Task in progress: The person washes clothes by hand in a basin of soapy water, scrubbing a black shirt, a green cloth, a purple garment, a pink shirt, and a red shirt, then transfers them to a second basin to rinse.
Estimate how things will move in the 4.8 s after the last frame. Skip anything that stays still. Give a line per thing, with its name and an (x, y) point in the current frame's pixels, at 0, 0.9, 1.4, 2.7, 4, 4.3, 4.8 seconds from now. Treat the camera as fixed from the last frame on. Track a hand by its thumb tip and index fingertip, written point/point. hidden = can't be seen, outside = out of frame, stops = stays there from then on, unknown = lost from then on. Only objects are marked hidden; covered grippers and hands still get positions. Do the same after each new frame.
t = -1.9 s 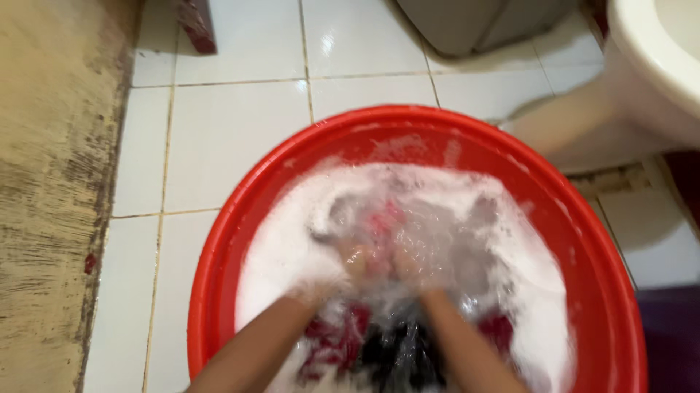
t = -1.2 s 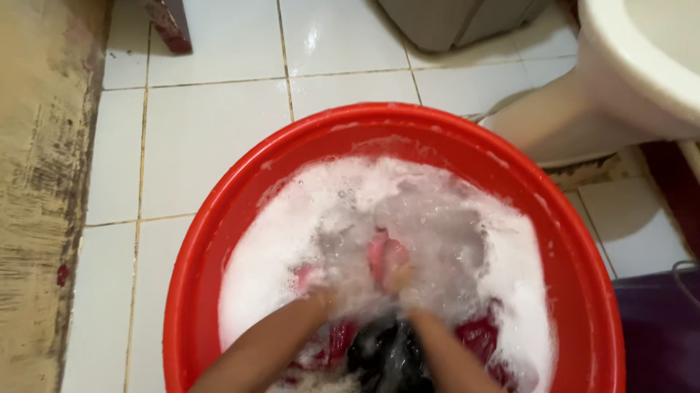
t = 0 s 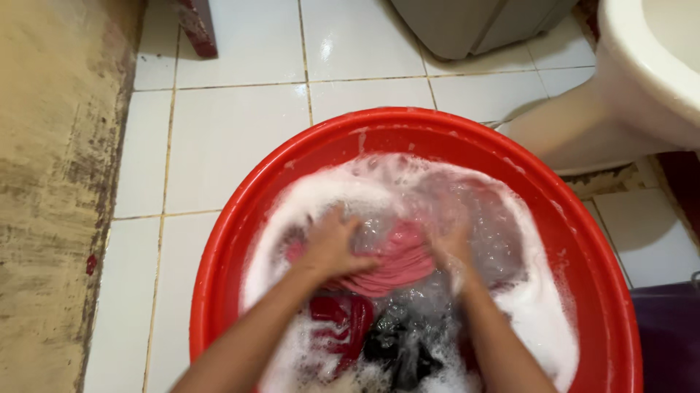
pink shirt: (389, 262) (376, 240) (383, 213) (405, 218) (407, 191) (429, 248) (417, 294)
left hand: (380, 276)/(361, 234) (371, 295)/(351, 252) (337, 233)/(321, 206) (369, 281)/(363, 208) (352, 169)/(380, 162) (451, 290)/(461, 283) (428, 350)/(451, 344)
right hand: (426, 224)/(439, 204) (355, 269)/(384, 228) (468, 182)/(455, 192) (425, 230)/(413, 206) (470, 176)/(441, 158) (427, 189)/(411, 192) (402, 263)/(399, 262)

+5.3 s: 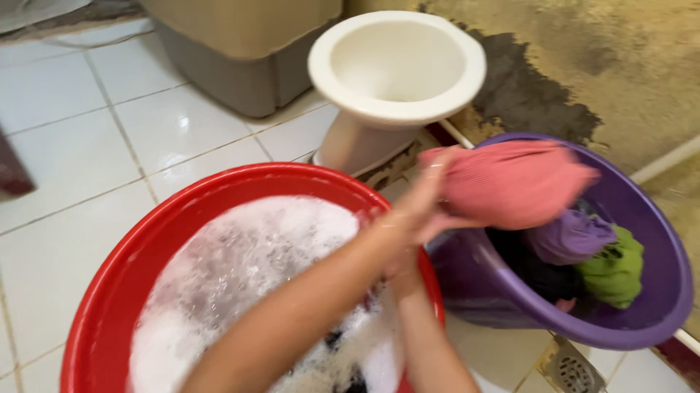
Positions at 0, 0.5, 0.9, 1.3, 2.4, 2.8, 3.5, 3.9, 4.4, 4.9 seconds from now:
pink shirt: (512, 183) (536, 178) (536, 178) (536, 178) hidden hidden hidden hidden hidden hidden
dark red shirt: (265, 299) (265, 299) (265, 299) (268, 279) (120, 285) (195, 285) (184, 270) (181, 286) (189, 261) (153, 273)
left hand: (447, 151)/(466, 154) (387, 227)/(389, 222) (296, 354)/(285, 333) (303, 365)/(305, 365) (188, 269)/(176, 250) (257, 355)/(249, 344) (249, 294)/(221, 265) (203, 296)/(207, 291) (129, 228)/(141, 218) (300, 312)/(297, 286)
right hand: (396, 199)/(365, 201) (391, 239)/(388, 237) (310, 320)/(317, 288) (323, 309)/(328, 294) (342, 218)/(353, 230) (307, 293)/(290, 271) (318, 291)/(319, 278) (352, 229)/(342, 228) (388, 193)/(384, 191) (328, 275)/(310, 256)

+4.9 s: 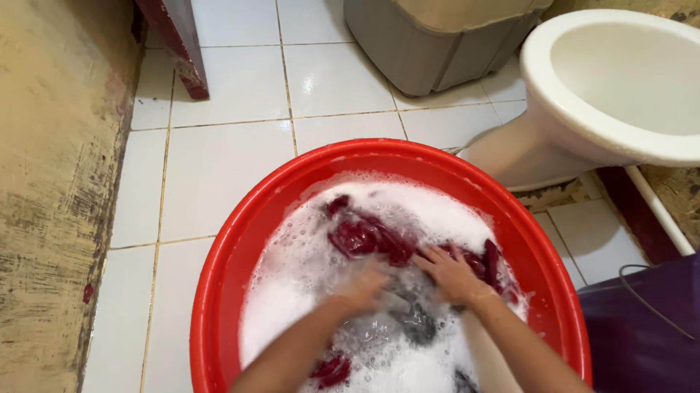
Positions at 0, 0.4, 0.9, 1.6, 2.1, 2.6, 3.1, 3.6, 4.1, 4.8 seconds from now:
dark red shirt: (388, 242) (390, 224) (350, 262) (349, 243) (362, 240) (352, 233) (366, 273) (373, 219) (354, 238) (347, 270)
left hand: (395, 304)/(398, 276) (364, 253)/(347, 224) (336, 266)/(332, 221) (348, 268)/(329, 215) (337, 264)/(340, 241) (371, 301)/(353, 242) (334, 298)/(331, 280) (354, 293)/(346, 272) (356, 291)/(340, 272) (389, 269)/(364, 228)
right hand: (433, 278)/(420, 251) (380, 260)/(387, 266) (404, 222)/(415, 217) (394, 211)/(388, 214) (385, 225)/(380, 212) (370, 244)/(375, 243) (393, 227)/(391, 235) (343, 275)/(350, 235) (331, 276)/(346, 250) (358, 233)/(362, 214)

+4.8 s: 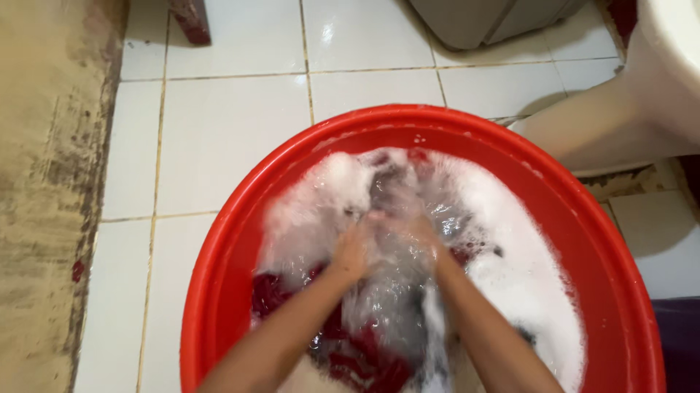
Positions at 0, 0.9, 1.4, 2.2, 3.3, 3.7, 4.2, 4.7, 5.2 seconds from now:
dark red shirt: (355, 267) (385, 242) (387, 246) (375, 232) (277, 266) (286, 275) (418, 211) (465, 188) (468, 232)
left hand: (404, 268)/(375, 219) (399, 279)/(388, 257) (391, 262)/(382, 199) (369, 300)/(347, 231) (354, 283)/(342, 245) (366, 318)/(366, 254) (348, 226)/(334, 195) (523, 147)/(525, 117) (413, 311)/(392, 238)
right hand: (369, 225)/(374, 203) (372, 257)/(390, 228) (413, 223)/(419, 214) (400, 225)/(430, 190) (394, 257)/(394, 243) (397, 263)/(390, 254) (520, 213)/(498, 188) (436, 228)/(407, 210) (562, 201)/(495, 169)

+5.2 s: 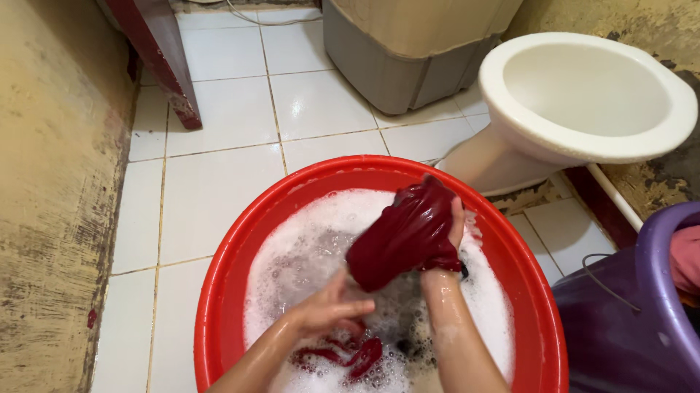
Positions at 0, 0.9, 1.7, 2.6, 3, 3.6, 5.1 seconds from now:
dark red shirt: (407, 233) (419, 276) (650, 212) hidden hidden hidden hidden
black shirt: (407, 327) (407, 327) (407, 327) (387, 307) (407, 299) (378, 255) (335, 259)
left hand: (372, 293)/(355, 246) (451, 320)/(452, 318) (631, 171)/(628, 165) (349, 291)/(341, 291) (344, 328)/(340, 306) (376, 293)/(364, 239) (332, 296)/(320, 248)
right hand: (460, 201)/(420, 186) (391, 249)/(394, 255) (497, 231)/(467, 228) (403, 280)/(410, 271) (406, 293)/(405, 289) (393, 251)/(403, 234) (395, 244)/(391, 250)

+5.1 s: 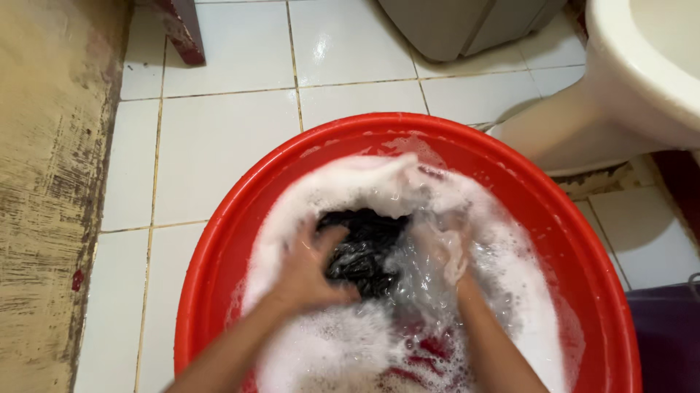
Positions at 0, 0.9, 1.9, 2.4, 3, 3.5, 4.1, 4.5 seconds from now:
black shirt: (363, 251) (379, 231) (427, 223) (385, 250) (372, 222) (384, 267) (367, 240) (385, 245)
left hand: (354, 282)/(342, 226) (325, 239)/(321, 227) (363, 148)/(334, 129) (351, 273)/(349, 230) (359, 261)/(344, 237) (363, 255)/(355, 229) (379, 286)/(363, 238) (344, 278)/(345, 247)
right hand: (429, 223)/(423, 227) (481, 181)/(468, 184) (587, 188)/(581, 175) (424, 279)/(418, 238) (404, 243)/(409, 225) (353, 245)/(367, 217) (353, 282)/(369, 240) (411, 231)/(418, 210)

